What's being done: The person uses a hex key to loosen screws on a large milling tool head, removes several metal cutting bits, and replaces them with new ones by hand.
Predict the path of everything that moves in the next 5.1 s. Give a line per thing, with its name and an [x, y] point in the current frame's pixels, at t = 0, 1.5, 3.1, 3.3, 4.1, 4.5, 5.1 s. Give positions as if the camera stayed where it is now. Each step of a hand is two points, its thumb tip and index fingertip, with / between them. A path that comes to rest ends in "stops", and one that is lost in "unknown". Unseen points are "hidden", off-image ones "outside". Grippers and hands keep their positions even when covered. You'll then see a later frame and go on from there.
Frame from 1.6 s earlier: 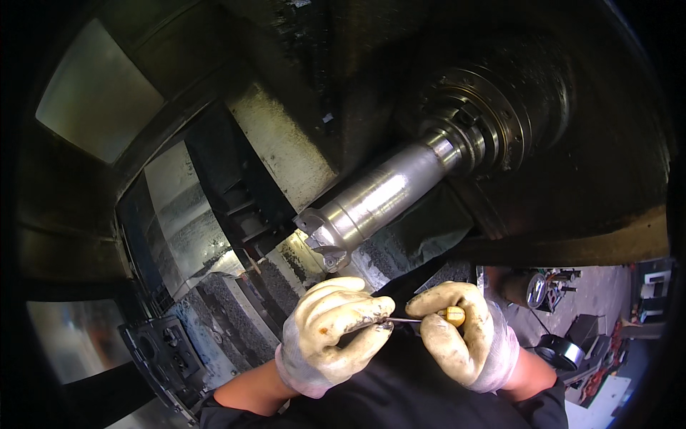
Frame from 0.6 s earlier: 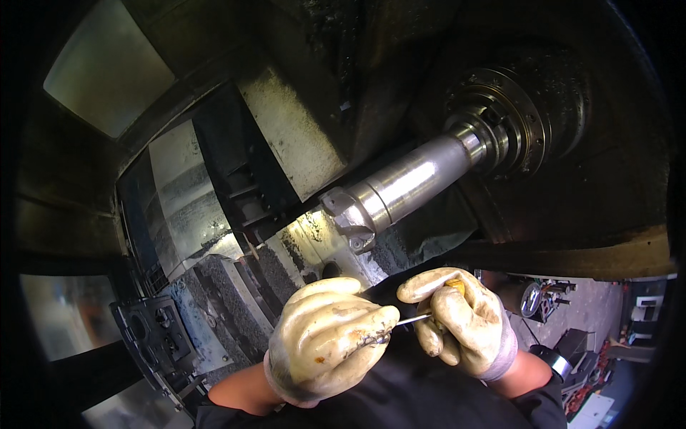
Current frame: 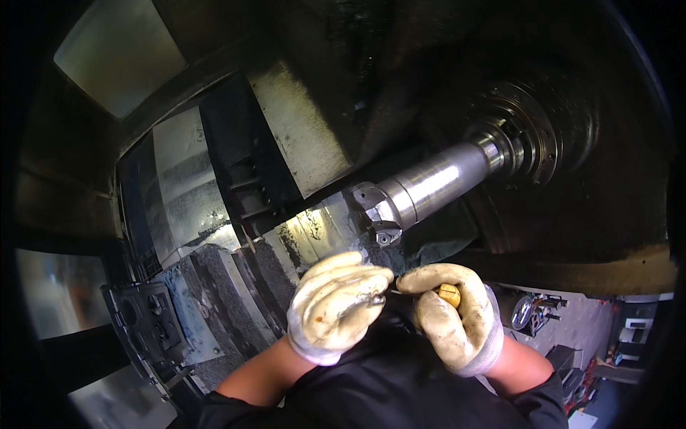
yellow-handled hex key: [448, 296] [421, 298] [406, 309] [416, 305] [413, 299] [412, 280] [418, 285]
small dark cutting insert with screw: [379, 296] [387, 262] [392, 257] [391, 258] [386, 255] [390, 248] [394, 249]
left hand: [380, 292]/[380, 278] [384, 259]/[377, 251] [396, 259]/[377, 243] [394, 259]/[374, 243] [394, 256]/[371, 242] [395, 253]/[372, 237] [390, 258]/[369, 238]
right hand: [421, 305]/[414, 281] [404, 296]/[399, 256] [418, 308]/[403, 260] [415, 305]/[404, 254] [415, 304]/[399, 255] [441, 288]/[410, 234] [455, 300]/[399, 246]

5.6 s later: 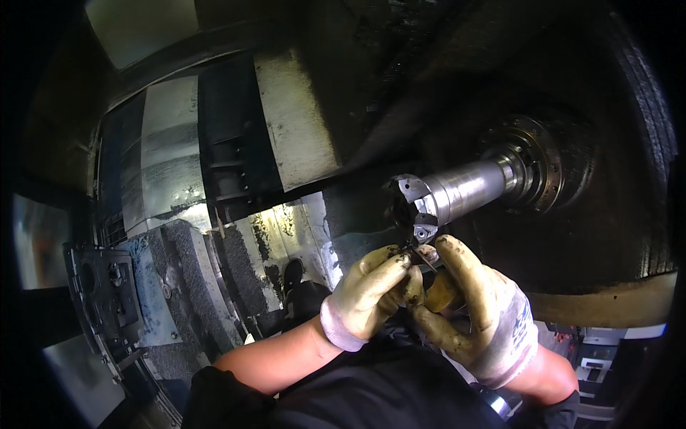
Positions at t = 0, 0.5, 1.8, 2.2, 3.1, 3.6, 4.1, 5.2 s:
yellow-handled hex key: [442, 290] [456, 284] [448, 306] [448, 303] [450, 304] [452, 301] [455, 294] [452, 301]
left hand: [403, 259]/[425, 253] [410, 258]/[434, 266] [416, 294]/[436, 265] [420, 300]/[436, 275] [404, 301]/[437, 268] [412, 299]/[433, 272] [425, 294]/[442, 285] [419, 271]/[440, 281]
right hand: [430, 310]/[446, 243] [440, 317]/[440, 299] [456, 325]/[462, 295] [457, 328]/[470, 281] [471, 320]/[476, 276] [463, 307]/[468, 279] [467, 292]/[447, 329] [473, 320]/[479, 271]

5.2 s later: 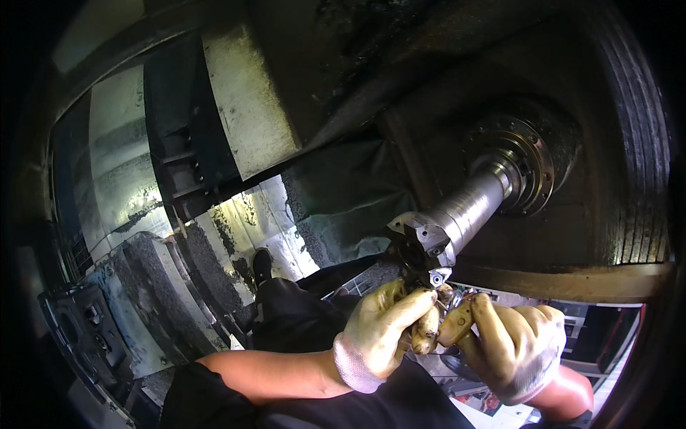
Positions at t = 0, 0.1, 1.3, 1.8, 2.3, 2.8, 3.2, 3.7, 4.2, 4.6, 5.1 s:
yellow-handled hex key: [457, 323] [456, 324] [460, 318] [457, 320] [455, 322] [455, 315] [452, 323] [464, 306] [488, 320] [433, 303] [427, 299]
left hand: [420, 294]/[441, 300] [419, 293]/[442, 300] [418, 299]/[435, 303] [424, 311]/[439, 300] [420, 310]/[436, 297] [414, 327]/[442, 293] [420, 312]/[436, 305] [414, 310]/[432, 295] [396, 296]/[413, 299] [389, 281]/[397, 281] [391, 291]/[406, 283]
right hand: [475, 335]/[485, 298] [470, 337]/[474, 306] [476, 332]/[485, 298] [477, 329]/[483, 293] [470, 334]/[475, 300] [457, 331]/[465, 302] [463, 338]/[478, 294] [446, 327]/[446, 313] [463, 332]/[457, 317] [438, 329]/[428, 305] [437, 333]/[422, 306]

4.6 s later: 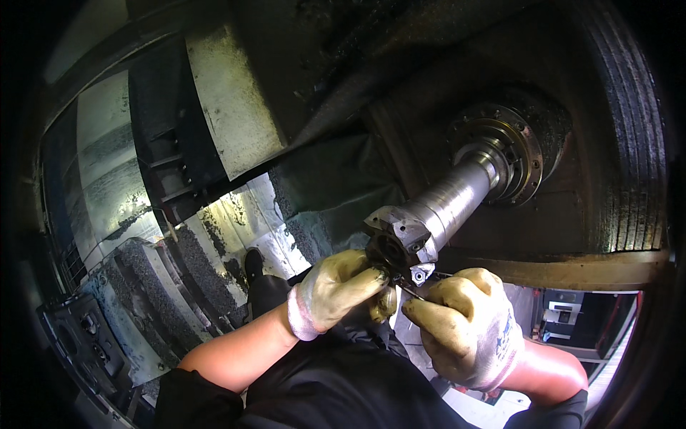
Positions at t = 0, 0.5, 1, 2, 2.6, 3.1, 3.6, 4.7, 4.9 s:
yellow-handled hex key: [420, 299] [414, 296] [416, 309] [420, 336] [426, 338] [412, 336] [402, 338] [394, 335] [419, 323]
large steel milling tool: [442, 210] [442, 210] [442, 210] [442, 210] [451, 209] [453, 204] [453, 202] [439, 212] [410, 213]
left hand: [375, 278]/[384, 277] [377, 288]/[392, 279] [377, 286]/[390, 281] [359, 261]/[372, 225] [380, 194]/[419, 235] [396, 202]/[422, 246] [399, 200]/[413, 249] [372, 234]/[376, 166] [366, 280]/[322, 196]
right hand: [427, 326]/[414, 302] [426, 330]/[409, 303] [414, 328]/[411, 310] [372, 324]/[405, 338] [379, 307]/[402, 327] [376, 303]/[377, 315] [356, 313]/[359, 310] [360, 334]/[359, 324] [384, 324]/[379, 314]

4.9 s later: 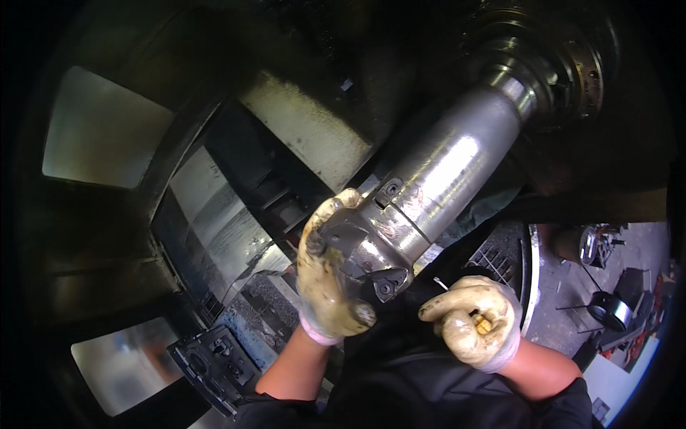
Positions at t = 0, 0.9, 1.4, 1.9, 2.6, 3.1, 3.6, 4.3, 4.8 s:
yellow-handled hex key: [481, 324] [498, 295] [530, 285] [499, 325] [484, 327] [488, 321] [478, 333] [469, 351] [470, 339]
large steel milling tool: [434, 188] [419, 183] [447, 178] [445, 176] [445, 178] [434, 182] stops
left hand: [376, 286]/[338, 203] [403, 282]/[314, 183] [421, 267]/[358, 187] [414, 266]/[377, 190] [409, 250]/[409, 228] [376, 266]/[323, 202] [403, 291]/[418, 266] [415, 291]/[438, 278] [431, 306]/[449, 288]
right hand: [433, 327]/[428, 315] [499, 297]/[473, 271] [507, 284]/[492, 283] [460, 325]/[455, 321] [441, 318]/[437, 324] [448, 319]/[447, 306] [435, 317]/[435, 331] [428, 327]/[440, 322] [442, 334]/[461, 321]

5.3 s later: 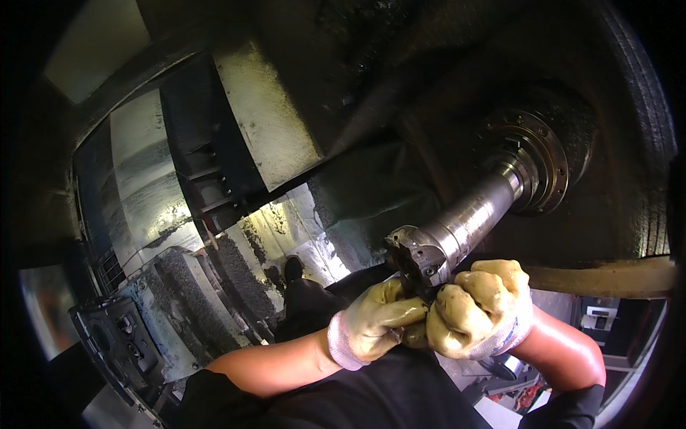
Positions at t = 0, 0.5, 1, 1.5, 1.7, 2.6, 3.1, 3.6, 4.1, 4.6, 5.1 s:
yellow-handled hex key: [448, 331] [451, 321] [453, 318] [451, 318] [452, 316] [443, 317] [443, 318] [429, 316] [442, 318] [447, 316] [450, 319]
left hand: [415, 324]/[431, 296] [417, 305]/[433, 294] [415, 296]/[430, 290] [418, 315]/[431, 295] [407, 303]/[431, 292] [403, 295]/[420, 279] [392, 297]/[411, 283] [388, 296]/[407, 284] [390, 297]/[408, 284] [401, 296]/[418, 283] [425, 314]/[426, 283]
right hand: [424, 330]/[436, 311] [449, 334]/[448, 313] [467, 331]/[493, 297] [455, 327]/[475, 308] [452, 331]/[475, 300] [449, 326]/[468, 307] [449, 331]/[476, 303] [450, 330]/[480, 299] [446, 334]/[479, 300] [448, 335]/[478, 306] [445, 340]/[472, 306]

